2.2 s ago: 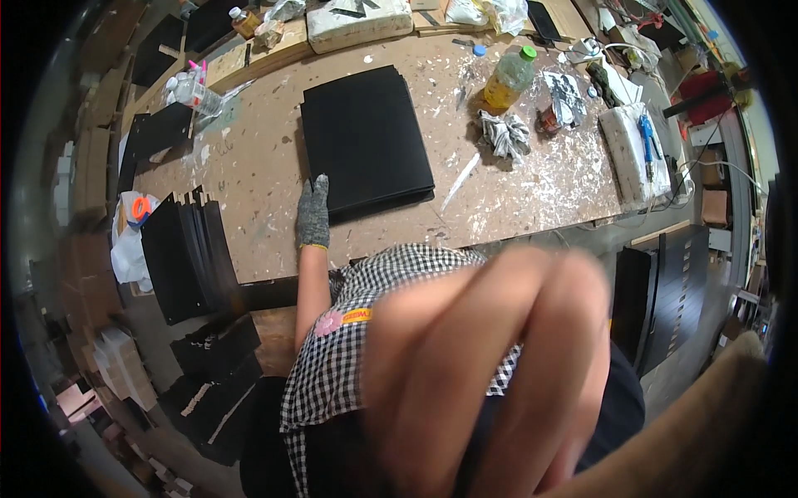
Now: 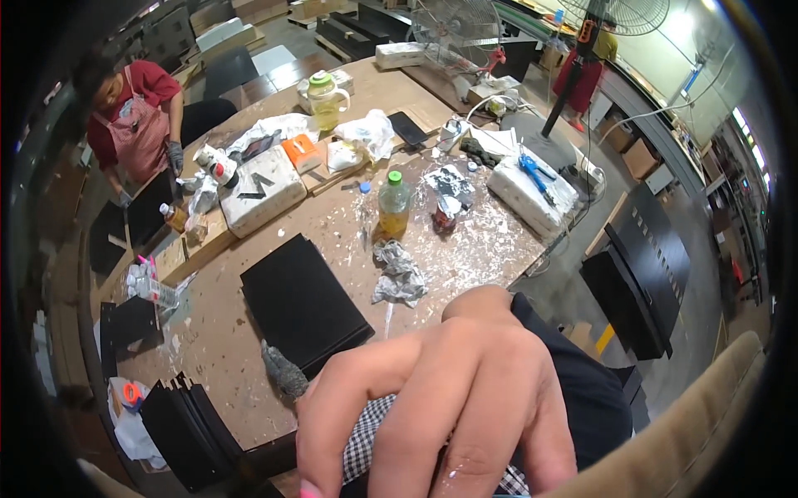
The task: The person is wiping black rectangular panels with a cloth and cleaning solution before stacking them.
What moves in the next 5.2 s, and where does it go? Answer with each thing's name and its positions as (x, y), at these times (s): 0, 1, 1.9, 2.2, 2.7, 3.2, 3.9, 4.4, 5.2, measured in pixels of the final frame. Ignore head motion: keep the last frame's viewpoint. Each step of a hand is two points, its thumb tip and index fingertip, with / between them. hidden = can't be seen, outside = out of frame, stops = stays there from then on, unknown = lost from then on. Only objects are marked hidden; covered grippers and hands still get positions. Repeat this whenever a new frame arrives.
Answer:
stained white cloth: (398, 274) (398, 274) (398, 274) (398, 274) (398, 274) (395, 255) (310, 344) (275, 352) (377, 258)
right hand: (566, 488)/outside (635, 388)/(609, 384) (653, 377)/(663, 389) (561, 356)/(550, 368) outside (379, 282)/(368, 265) (309, 311)/(287, 304) (282, 352)/(264, 334) (368, 241)/(364, 234)

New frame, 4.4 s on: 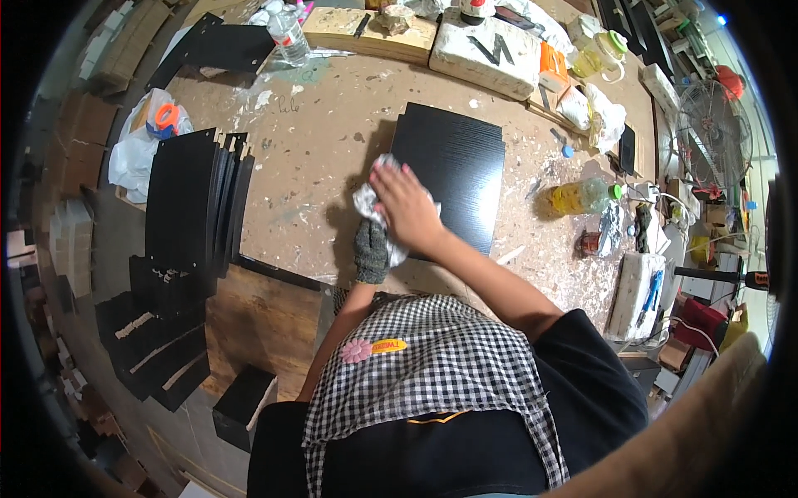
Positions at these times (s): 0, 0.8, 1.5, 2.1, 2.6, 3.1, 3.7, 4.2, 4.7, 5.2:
stained white cloth: (380, 209) (532, 222) (469, 244) (514, 264) (600, 193) (617, 255) (609, 208) (500, 143) (484, 157) (517, 196)
green-capped bottle of yellow liquid: (582, 197) (582, 197) (582, 197) (582, 197) (578, 200) (637, 218) (579, 205) stops
left hand: (378, 223)/(372, 206) (382, 190)/(373, 167) (405, 167)/(393, 129) (402, 168)/(389, 130) (472, 135)/(456, 113) (476, 134)/(464, 116) (436, 124)/(414, 96) (437, 128)/(407, 102) (420, 122)/(407, 105) (385, 120)/(379, 107)
right hand: (377, 207)/(375, 176) (542, 205)/(542, 194) (466, 264)/(460, 235) (540, 257)/(543, 245) (602, 193)/(620, 186) (634, 246)/(632, 233) (608, 199)/(623, 197) (478, 148)/(496, 130) (454, 152)/(465, 128) (526, 194)/(523, 188)

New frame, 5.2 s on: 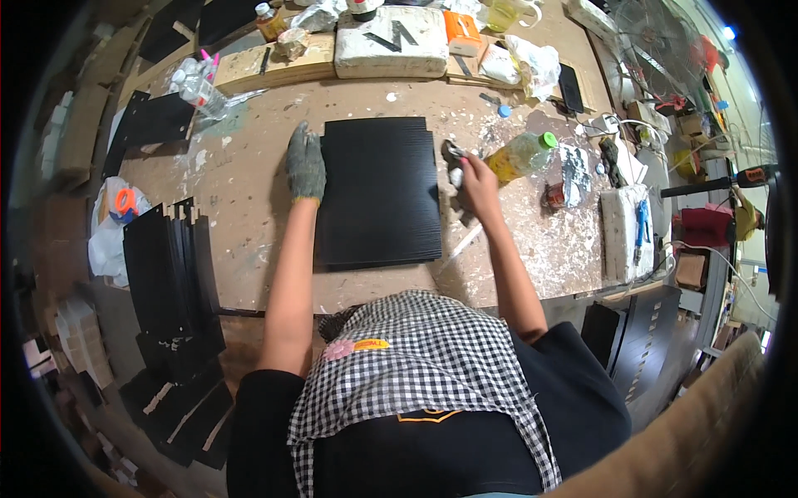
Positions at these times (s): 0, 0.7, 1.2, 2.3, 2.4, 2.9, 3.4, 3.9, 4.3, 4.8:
stained white cloth: (455, 166) (348, 180) (468, 227) (485, 234) stops
left hand: (311, 136)/(306, 126) (325, 231)/(314, 214) (335, 239)/(315, 214) (315, 239)/(315, 219) (311, 245)/(313, 225) (341, 247)/(324, 222) (336, 247)/(322, 224) (334, 250)/(321, 226) (333, 255)/(318, 230) (337, 256)/(319, 233)
right hand: (464, 160)/(461, 156) (328, 199)/(315, 175) (467, 235)/(470, 212) unknown

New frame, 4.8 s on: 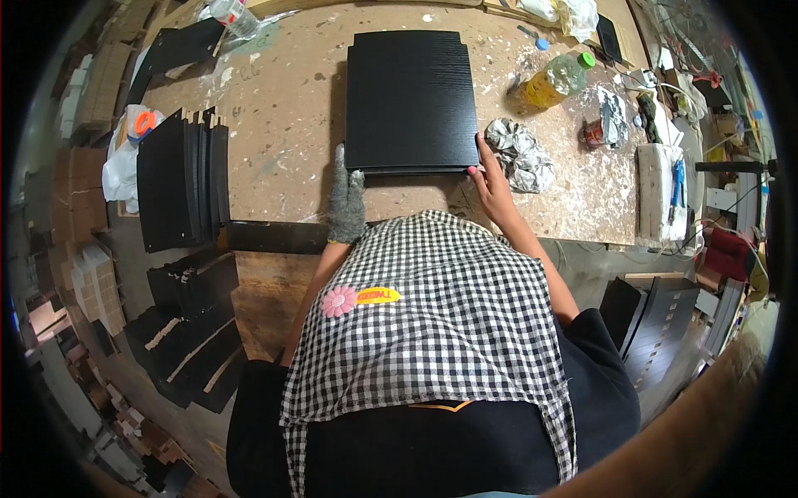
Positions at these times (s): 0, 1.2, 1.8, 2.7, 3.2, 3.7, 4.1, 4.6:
stained white cloth: (520, 156) (520, 156) (520, 156) (520, 156) (520, 156) (519, 150) (464, 161) (490, 185)
left hand: (358, 170)/(340, 145) (369, 168)/(342, 148) (372, 172)/(341, 150) (368, 179)/(342, 157) (369, 182)/(345, 156) (361, 182)/(342, 152) (386, 106)/(336, 82) (395, 117)/(340, 80)
right hand: (469, 167)/(478, 137) (467, 175)/(477, 145) (467, 175)/(478, 143) (465, 178)/(477, 142) (466, 181)/(478, 145) (487, 169)/(499, 139) (465, 176)/(457, 156) (507, 196)/(497, 179)

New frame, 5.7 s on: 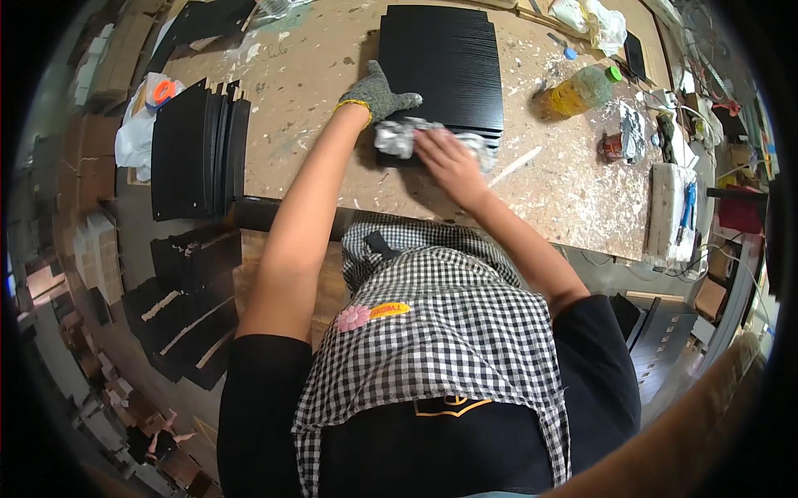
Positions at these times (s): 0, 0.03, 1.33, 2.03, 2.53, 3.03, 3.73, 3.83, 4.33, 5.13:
stained white cloth: (430, 142) (416, 143) (508, 164) (515, 164) (544, 186) stops
small dark sanding pad: hidden hidden hidden hidden hidden hidden (508, 151) (488, 147) (361, 130) (527, 154)
right hand: (434, 167)/(419, 143) (419, 166)/(403, 142) (520, 176)/(516, 155) (518, 166)/(512, 145) (489, 133)/(498, 112) (637, 159)/(647, 159) (507, 163)/(525, 137) (481, 160)/(500, 132) (370, 148)/(369, 126) (543, 163)/(524, 157)

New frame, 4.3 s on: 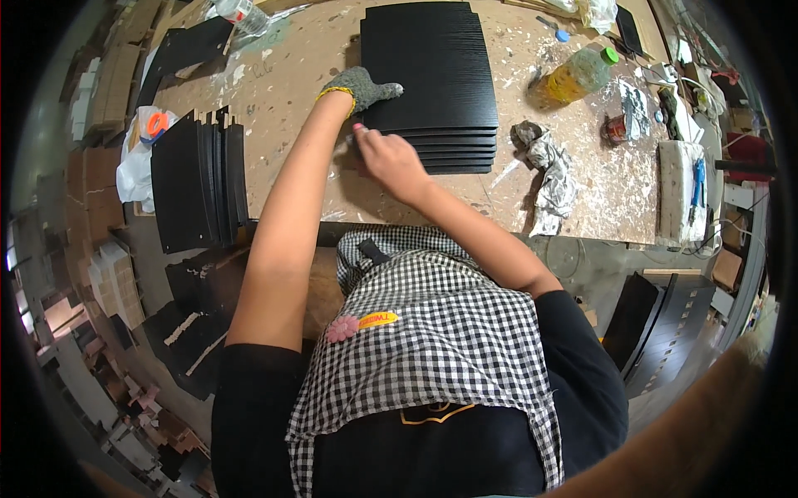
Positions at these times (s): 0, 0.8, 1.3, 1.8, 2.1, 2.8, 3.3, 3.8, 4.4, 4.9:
small dark sanding pad: (359, 134) (527, 142) (436, 136) (410, 138) (474, 152) (401, 146) (519, 151) (499, 161) (493, 157) (427, 116)
left hand: (405, 95)/(361, 83) (404, 94)/(358, 83) (410, 95)/(366, 85) (409, 98)/(367, 87) (409, 97)/(368, 89) (410, 98)/(367, 85) (425, 93)/(399, 63) (491, 137)/(494, 118) (316, 234)/(314, 214) (422, 141)/(408, 95)
right hand: (370, 152)/(366, 130) (544, 149)/(525, 145) (431, 148)/(446, 116) (417, 153)/(421, 118) (469, 161)/(480, 133) (407, 166)/(399, 141) (524, 161)/(522, 140) (508, 169)/(504, 142) (514, 146)/(487, 151) (461, 97)/(432, 124)

